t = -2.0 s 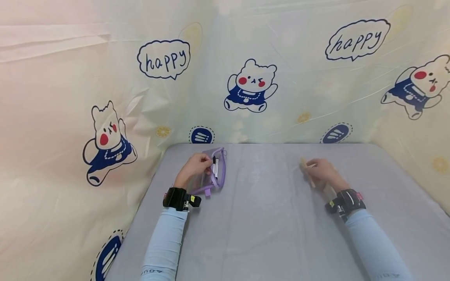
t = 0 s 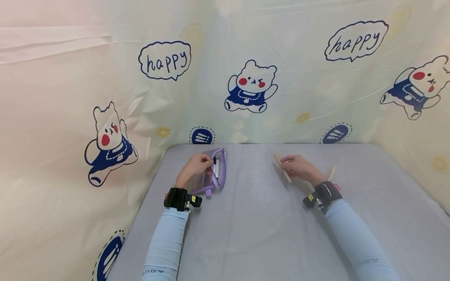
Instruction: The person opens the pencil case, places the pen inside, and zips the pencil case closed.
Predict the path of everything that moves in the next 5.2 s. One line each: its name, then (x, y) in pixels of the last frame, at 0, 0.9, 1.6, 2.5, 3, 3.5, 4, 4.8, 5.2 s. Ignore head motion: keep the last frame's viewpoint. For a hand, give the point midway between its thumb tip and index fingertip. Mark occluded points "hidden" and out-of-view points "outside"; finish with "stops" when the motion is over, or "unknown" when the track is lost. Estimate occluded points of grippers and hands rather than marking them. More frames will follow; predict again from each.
tan pen: (282, 169) (273, 166) (254, 163) (233, 165) (225, 166) (216, 168) hidden hidden hidden
right hand: (274, 165) (266, 163) (246, 161) (224, 163) (216, 163) (209, 163) (217, 161) (241, 161) (253, 159)

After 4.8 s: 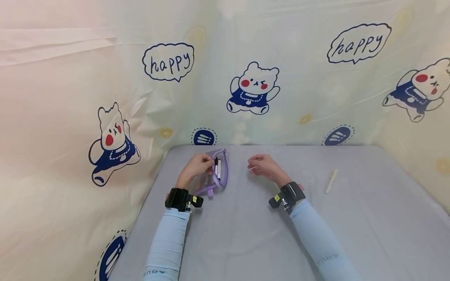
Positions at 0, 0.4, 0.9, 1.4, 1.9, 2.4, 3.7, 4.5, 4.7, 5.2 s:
cream pen: (331, 181) (331, 181) (331, 181) (331, 181) (331, 181) (329, 183) (327, 178) (311, 169) (307, 168) (294, 164)
right hand: (243, 162) (255, 160) (273, 160) (292, 164) (316, 169) (331, 176) (322, 173) (305, 165) (301, 163) (288, 159)

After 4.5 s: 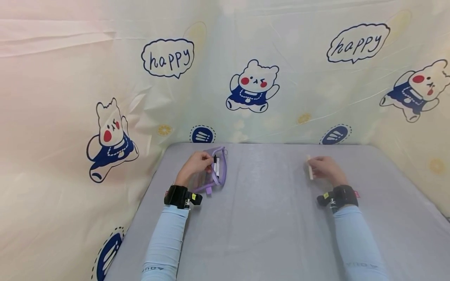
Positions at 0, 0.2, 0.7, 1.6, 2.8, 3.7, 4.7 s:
cream pen: (309, 167) (306, 166) (293, 162) (263, 160) (231, 163) (217, 165) hidden
right hand: (303, 163) (299, 162) (286, 158) (256, 156) (223, 159) (211, 154) (223, 156)

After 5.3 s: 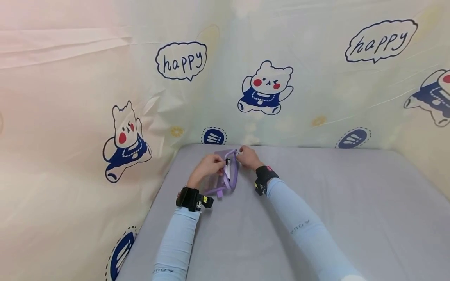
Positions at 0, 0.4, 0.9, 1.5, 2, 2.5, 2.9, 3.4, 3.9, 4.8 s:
purple mesh pencil case: (221, 172) (223, 173) (224, 173) (225, 175) (226, 177) (226, 178) stops
left hand: (219, 165) (223, 171) (225, 169) (222, 146) (228, 149) (230, 153) stops
right hand: (233, 154) (231, 158) (235, 159) (234, 158) (234, 157) (235, 158) (236, 160) (237, 164) (234, 174) (234, 196)

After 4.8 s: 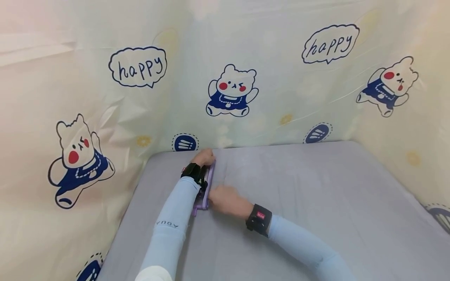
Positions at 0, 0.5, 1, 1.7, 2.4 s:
left hand: (206, 159) (206, 160) (207, 152) (223, 168) (233, 176)
right hand: (208, 202) (208, 211) (233, 188) (257, 172) (255, 177)

